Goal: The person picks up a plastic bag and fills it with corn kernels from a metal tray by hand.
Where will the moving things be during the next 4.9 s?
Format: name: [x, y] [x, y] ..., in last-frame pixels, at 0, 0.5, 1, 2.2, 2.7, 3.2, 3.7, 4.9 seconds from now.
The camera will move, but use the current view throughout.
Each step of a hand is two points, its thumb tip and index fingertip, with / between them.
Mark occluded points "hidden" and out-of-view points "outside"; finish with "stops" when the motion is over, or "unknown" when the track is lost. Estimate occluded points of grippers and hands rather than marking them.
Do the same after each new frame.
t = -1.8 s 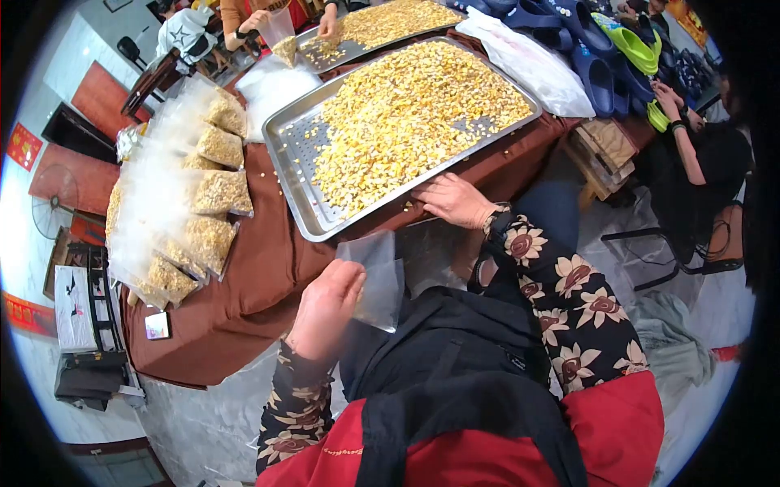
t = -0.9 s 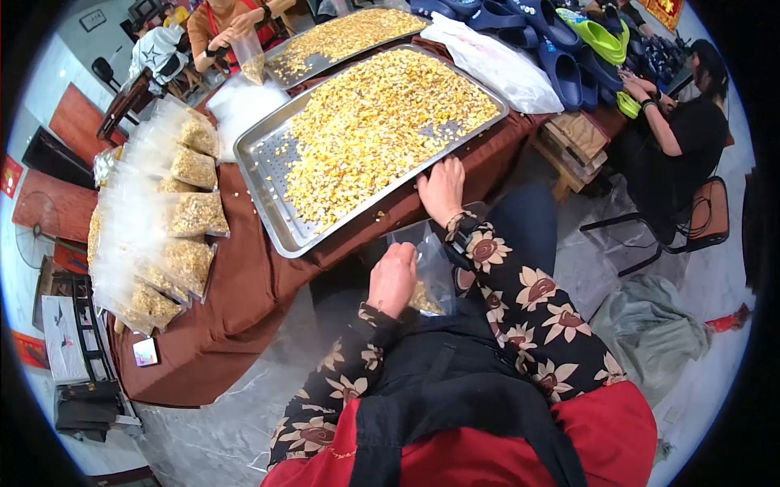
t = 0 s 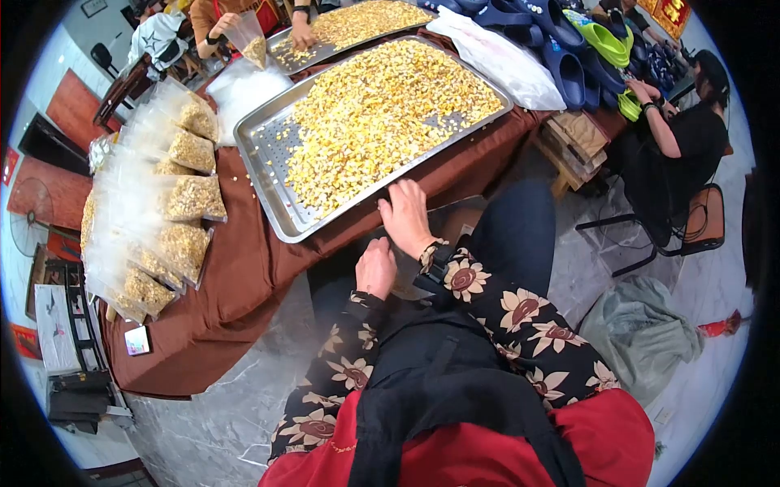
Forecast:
clear plastic zip bag: [407, 274] [396, 274] [392, 276] [398, 272] [361, 260] [330, 288] [321, 259] [334, 251]
left hand: [389, 246]/[387, 247] [375, 247]/[375, 248] [370, 250]/[368, 250] [379, 257]/[375, 253] [342, 261]/[343, 251] [294, 255]/[291, 251] [294, 232]/[296, 225] [316, 229]/[317, 220]
right hand: [382, 203]/[389, 195] [370, 213]/[368, 202] [359, 228]/[355, 219] [395, 245]/[392, 221] [383, 242]/[376, 219] [329, 240]/[329, 238] [363, 147]/[361, 123] [326, 222]/[321, 224]

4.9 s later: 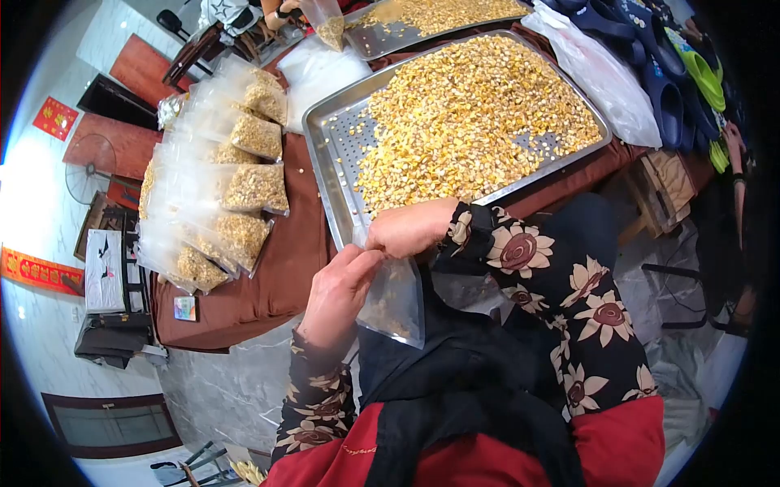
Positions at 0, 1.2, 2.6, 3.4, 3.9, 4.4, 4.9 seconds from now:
left hand: [375, 268]/[379, 258] [370, 265]/[371, 257] [367, 269]/[367, 261] [367, 269]/[365, 261] [359, 263]/[357, 257] [363, 268]/[362, 261] [367, 268]/[367, 259]
right hand: [389, 256]/[383, 254] [378, 206]/[375, 208] [430, 141]/[430, 137] [375, 239]/[369, 239] [490, 137]/[497, 135] [464, 133]/[464, 137] [371, 237]/[367, 235]

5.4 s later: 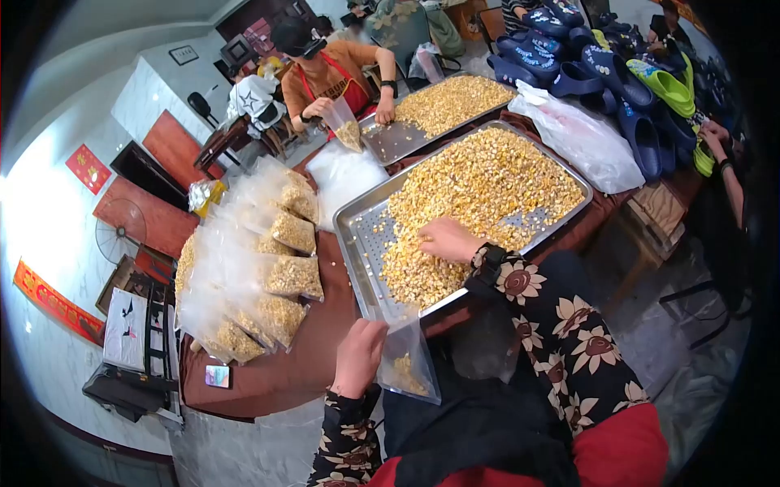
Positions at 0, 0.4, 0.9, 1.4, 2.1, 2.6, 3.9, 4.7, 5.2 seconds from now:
clear plastic zip bag: [406, 356] [411, 350] [421, 359] [427, 361] [423, 356] [418, 356] [427, 358] stops
left hand: [384, 332]/[383, 327] [388, 331]/[389, 323] [394, 331]/[394, 327] [394, 332]/[401, 312] [391, 332]/[392, 328] [391, 335]/[394, 327] [396, 336]/[398, 331] [398, 335]/[401, 330] [404, 335]/[407, 327]
right hand: [420, 250]/[424, 242] [444, 244]/[446, 241] [404, 271]/[403, 272] [395, 322]/[396, 323] [444, 254]/[452, 247] [444, 233]/[441, 231] [426, 273]/[429, 259] [405, 308]/[397, 307] [403, 326]/[399, 325]

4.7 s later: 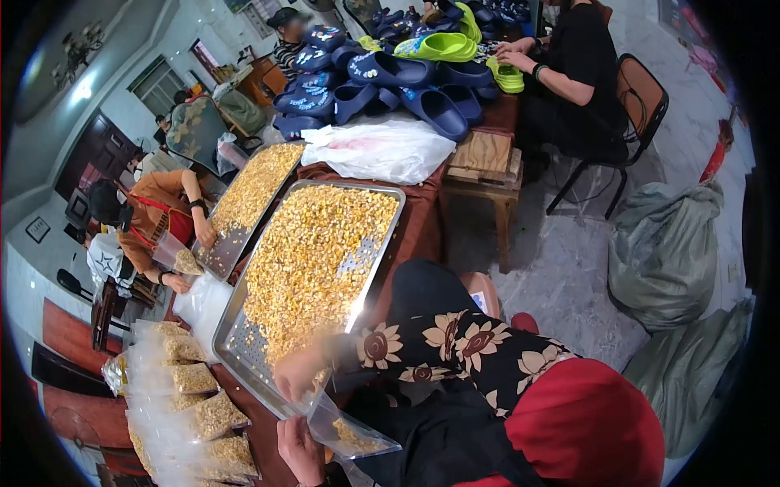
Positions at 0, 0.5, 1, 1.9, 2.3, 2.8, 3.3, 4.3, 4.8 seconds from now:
clear plastic zip bag: [342, 427] [345, 429] [334, 430] [327, 433] [331, 432] [318, 431] [324, 432] stops
left hand: [303, 425]/[303, 420] [308, 422]/[305, 415] [303, 432]/[297, 423] [302, 424]/[299, 419] [303, 421]/[300, 416] [289, 426]/[285, 422] [300, 425]/[296, 419] stops
right hand: [299, 399]/[294, 401] [309, 413]/[307, 413] [306, 346]/[303, 324] [268, 375]/[269, 376] [307, 416]/[302, 416] [305, 338]/[297, 325] [294, 323]/[295, 320] [300, 403]/[292, 405] [303, 322]/[295, 311]

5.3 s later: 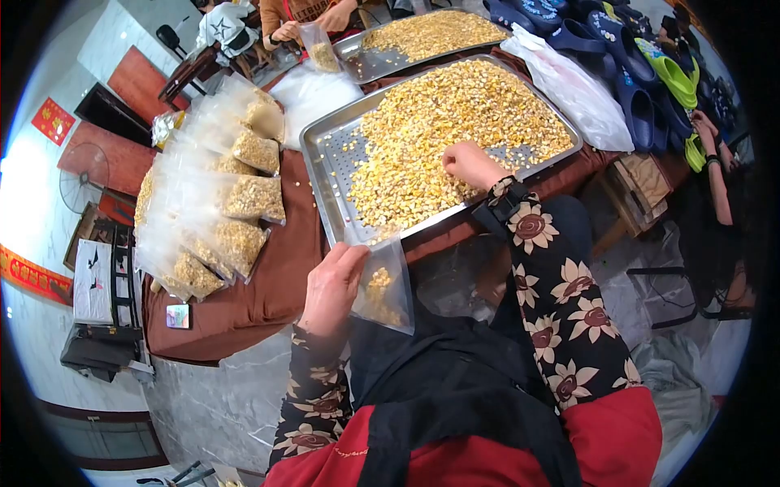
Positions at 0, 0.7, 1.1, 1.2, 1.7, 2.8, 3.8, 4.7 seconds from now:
left hand: [363, 260]/[365, 254] [364, 262]/[364, 256] [368, 259]/[368, 253] [366, 259]/[366, 253] [363, 261]/[364, 252] [369, 262]/[372, 253] [345, 263]/[345, 255] [358, 262]/[361, 253]
right hand: [447, 171]/[446, 165] [426, 165]/[427, 164] [373, 225]/[366, 224] [380, 208]/[375, 209] [463, 198]/[461, 169] [370, 253]/[369, 250] [414, 186]/[417, 178] [352, 232]/[346, 230]

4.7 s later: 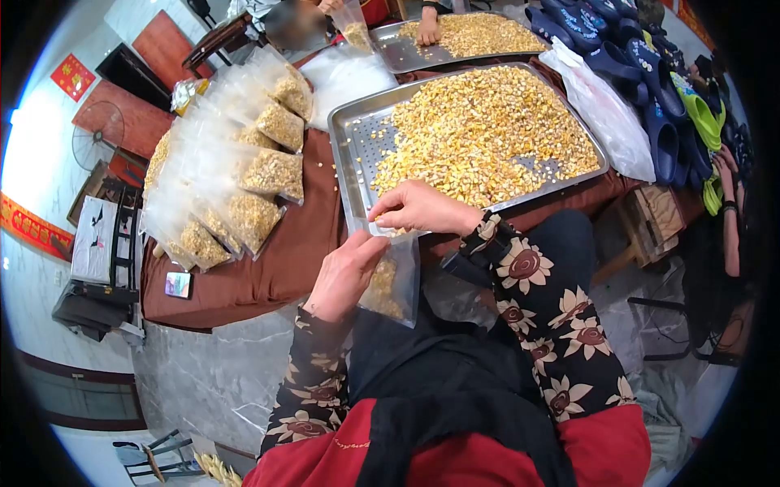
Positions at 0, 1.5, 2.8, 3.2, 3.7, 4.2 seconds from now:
right hand: [379, 223]/[372, 220] [426, 170]/[419, 171] [447, 162]/[441, 153] [409, 177]/[400, 170] [391, 244]/[384, 237] [439, 175]/[440, 152]

